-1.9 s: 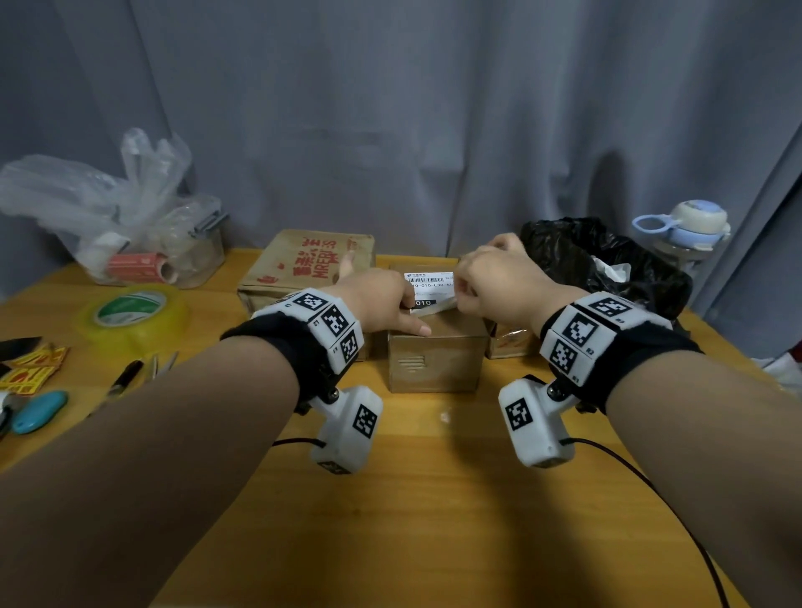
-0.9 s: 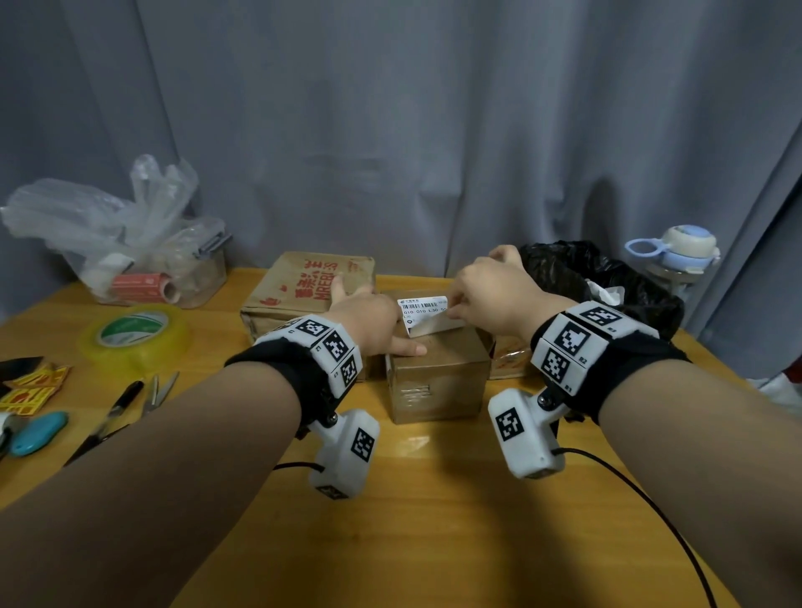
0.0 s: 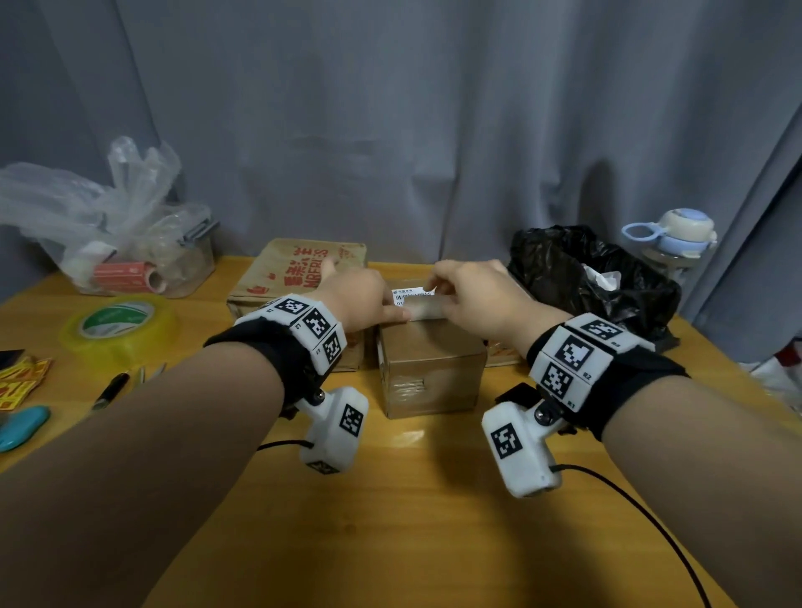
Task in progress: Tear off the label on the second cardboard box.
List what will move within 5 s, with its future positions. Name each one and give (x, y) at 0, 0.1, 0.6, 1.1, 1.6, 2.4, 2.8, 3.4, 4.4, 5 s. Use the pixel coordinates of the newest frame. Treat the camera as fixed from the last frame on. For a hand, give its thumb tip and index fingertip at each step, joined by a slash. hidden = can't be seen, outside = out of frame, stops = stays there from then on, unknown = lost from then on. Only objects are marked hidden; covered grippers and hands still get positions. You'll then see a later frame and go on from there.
plain brown cardboard box: (432, 362) (432, 362) (429, 358) (431, 362) (432, 362) (435, 357) (412, 356) stops
large white shipping label: (420, 303) (416, 302) (423, 299) (427, 301) (431, 299) (441, 293) (430, 300) (428, 287) (404, 225) (467, 250)
left hand: (414, 309)/(384, 323) (414, 303)/(382, 319) (412, 324)/(389, 323) (411, 332)/(381, 326) (413, 331)/(381, 328) (444, 372)/(427, 326) (409, 347)/(415, 319) (435, 329)/(418, 316) (434, 326)/(426, 309) (429, 317)/(415, 296)
right hand: (426, 293)/(425, 280) (423, 293)/(423, 277) (437, 281)/(440, 291) (435, 283)/(445, 288) (442, 306)/(449, 308) (456, 284)/(458, 285) (444, 273)/(439, 264) (444, 288)/(458, 290) (426, 211)/(435, 221) (484, 231)/(504, 202)

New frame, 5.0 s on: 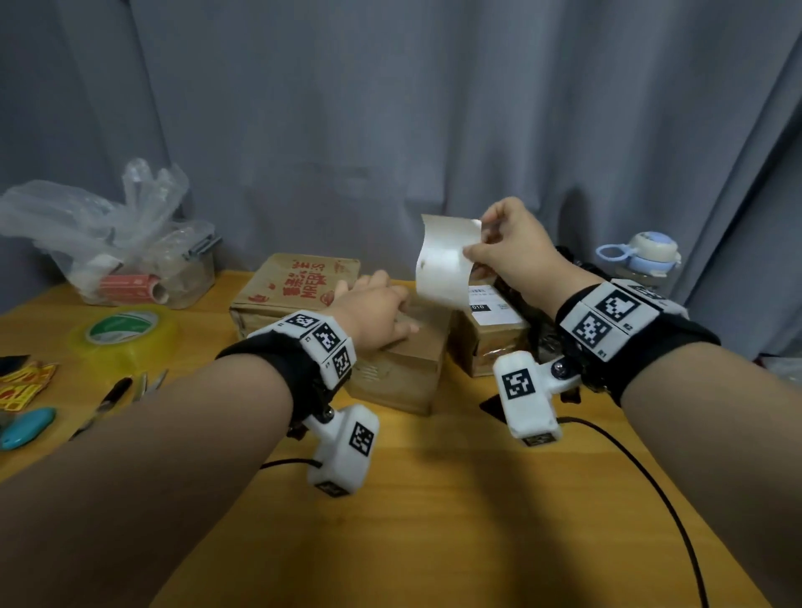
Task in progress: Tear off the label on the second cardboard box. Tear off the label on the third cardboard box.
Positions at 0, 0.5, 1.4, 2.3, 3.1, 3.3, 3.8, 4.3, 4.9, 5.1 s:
plain brown cardboard box: (403, 357) (416, 391) (397, 346) (386, 339) (383, 339) (386, 335) (391, 336) (395, 346) (416, 366) (433, 359)
large white shipping label: (447, 261) (485, 468) (437, 370) stops
left hand: (417, 325)/(405, 307) (421, 354)/(409, 337) (400, 334)/(389, 328) (398, 337)/(385, 304) (399, 340)/(386, 307) (400, 339)/(386, 306) (392, 335)/(382, 333) (404, 331)/(386, 329) (424, 323)/(423, 319) (453, 336)/(455, 335)
right hand: (466, 248)/(483, 223) (499, 420)/(507, 417) (412, 316)/(407, 312) (391, 307)/(393, 310) (401, 332)/(395, 304) (410, 322)/(408, 297) (419, 320)/(411, 305) (418, 336)/(408, 319) (472, 294)/(474, 314) (493, 329)/(502, 352)

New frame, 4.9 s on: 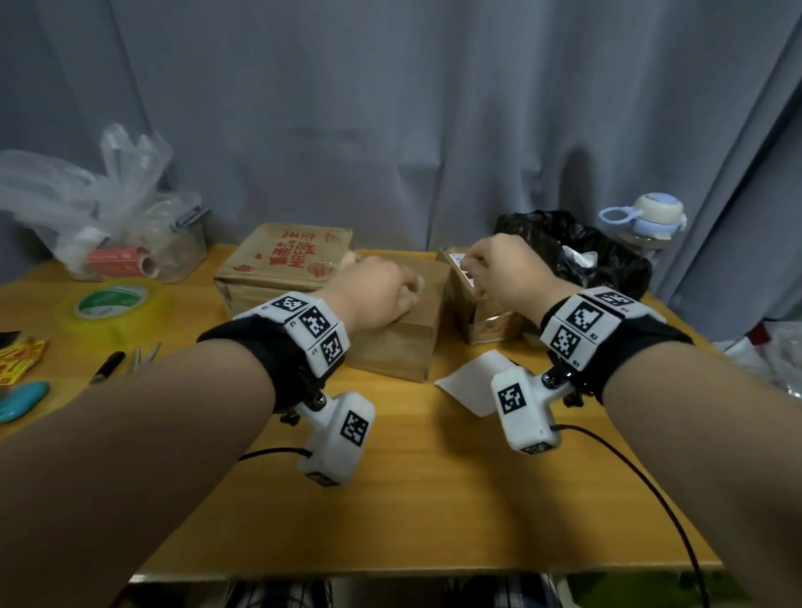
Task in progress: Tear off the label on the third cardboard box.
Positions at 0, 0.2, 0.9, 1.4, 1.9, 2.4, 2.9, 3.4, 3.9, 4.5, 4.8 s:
plain brown cardboard box: (405, 326) (423, 318) (423, 318) (423, 318) (423, 318) (423, 318) (407, 261) (370, 276) stops
large white shipping label: (476, 382) (476, 382) (473, 372) (503, 266) (546, 230) (585, 215) (578, 251) stops
small cardboard box with orange-printed tape: (482, 307) (482, 307) (482, 307) (482, 307) (482, 307) (482, 307) (480, 297) (459, 302) (432, 339) stops
small white shipping label: (460, 263) (460, 263) (460, 263) (460, 263) (460, 263) (460, 263) (460, 263) (459, 269) (449, 300) stops
left hand: (418, 289)/(417, 286) (448, 302)/(451, 301) (471, 326)/(474, 324) (474, 258)/(476, 259) (529, 224)/(536, 211) (494, 309)/(485, 278) (443, 327)/(461, 279) (426, 304)/(435, 282) (446, 315)/(431, 308) (446, 328)/(437, 303) (450, 325)/(437, 304)
right hand: (468, 259)/(470, 280) (490, 295)/(498, 318) (475, 370)/(496, 362) (495, 286)/(495, 261) (547, 231)/(562, 205) (588, 227)/(590, 255) (502, 255)/(489, 250) (452, 307)/(447, 284) (475, 303)/(459, 295) (458, 323)/(456, 307) (447, 321)/(449, 302)

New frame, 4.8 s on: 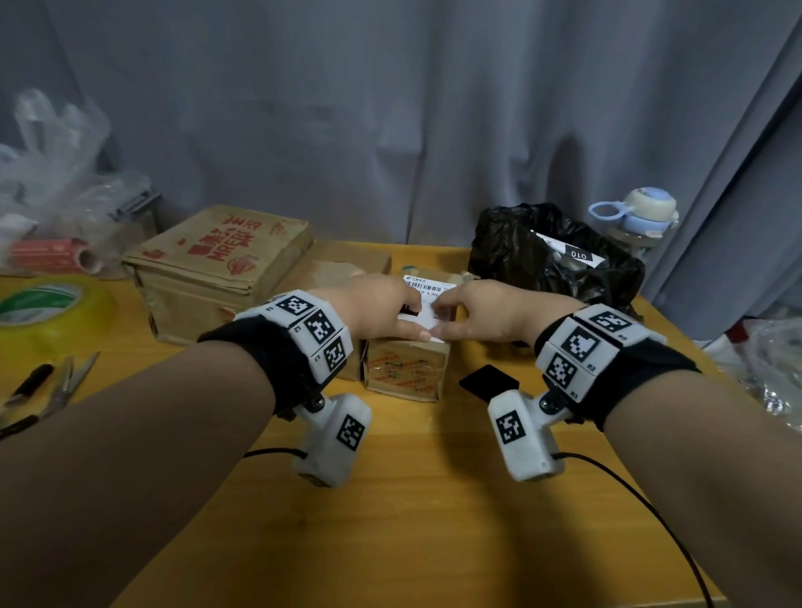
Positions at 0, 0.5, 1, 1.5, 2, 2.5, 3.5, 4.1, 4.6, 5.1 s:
left hand: (431, 334)/(417, 308) (425, 330)/(413, 310) (423, 330)/(415, 312) (425, 331)/(417, 313) (399, 324)/(402, 319) (388, 324)/(383, 324) (405, 326)/(395, 326) (400, 328)/(393, 329) (402, 330)/(394, 325) (404, 323)/(395, 323)
right hand: (429, 328)/(431, 305) (434, 337)/(431, 311) (435, 325)/(444, 329) (435, 337)/(442, 328) (440, 340)/(442, 334) (429, 359)/(422, 319) (444, 354)/(431, 315) stops

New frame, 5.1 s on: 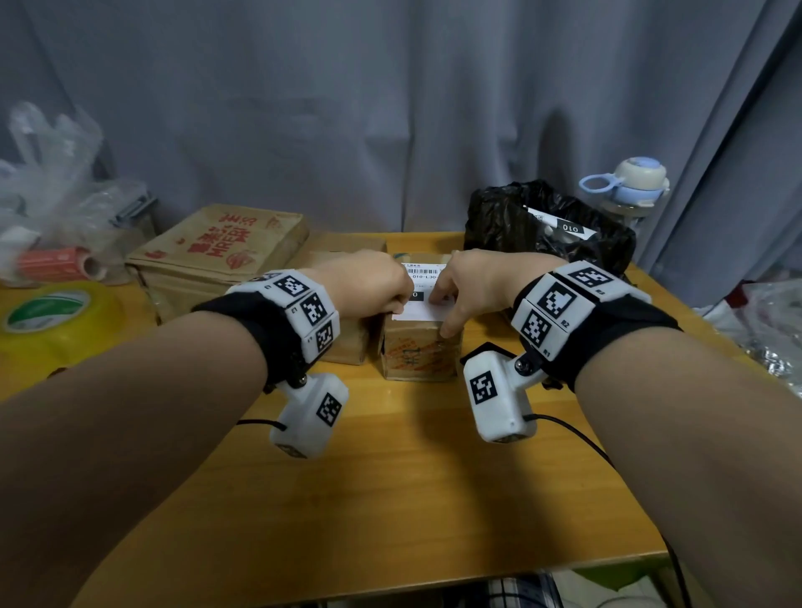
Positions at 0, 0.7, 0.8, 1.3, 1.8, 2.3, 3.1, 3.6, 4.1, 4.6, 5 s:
left hand: (401, 305)/(393, 307) (399, 314)/(391, 309) (398, 313)/(390, 310) (389, 303)/(379, 314) (395, 310)/(395, 314) (398, 315)/(397, 312) (399, 302)/(397, 301) (399, 309)/(394, 313) (406, 300)/(403, 298) (412, 289)/(402, 293) (397, 289)/(389, 297)
right hand: (438, 333)/(428, 297) (438, 333)/(427, 299) (437, 333)/(428, 298) (437, 332)/(427, 300) (440, 331)/(429, 295) (439, 332)/(429, 300) (437, 333)/(428, 298) (438, 330)/(428, 296) (439, 331)/(430, 299) (439, 330)/(431, 299) (419, 316)/(436, 306)

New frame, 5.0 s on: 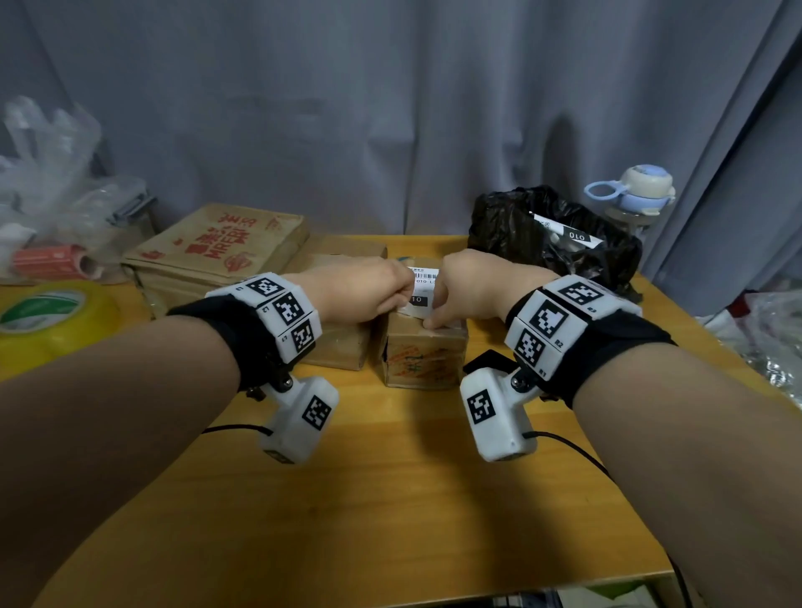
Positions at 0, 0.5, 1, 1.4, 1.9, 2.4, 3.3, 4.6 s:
left hand: (400, 295)/(391, 303) (416, 319)/(417, 302) (422, 310)/(419, 303) (427, 312)/(425, 296) (429, 320)/(420, 294) (428, 321)/(415, 296) (428, 324)/(398, 314) (424, 318)/(410, 282)
right hand: (422, 324)/(439, 313) (418, 316)/(435, 321) (430, 335)/(441, 318) (450, 308)/(456, 309) (431, 305)/(435, 308) (425, 299)/(434, 293) (424, 282)/(431, 282) (412, 293)/(427, 296)

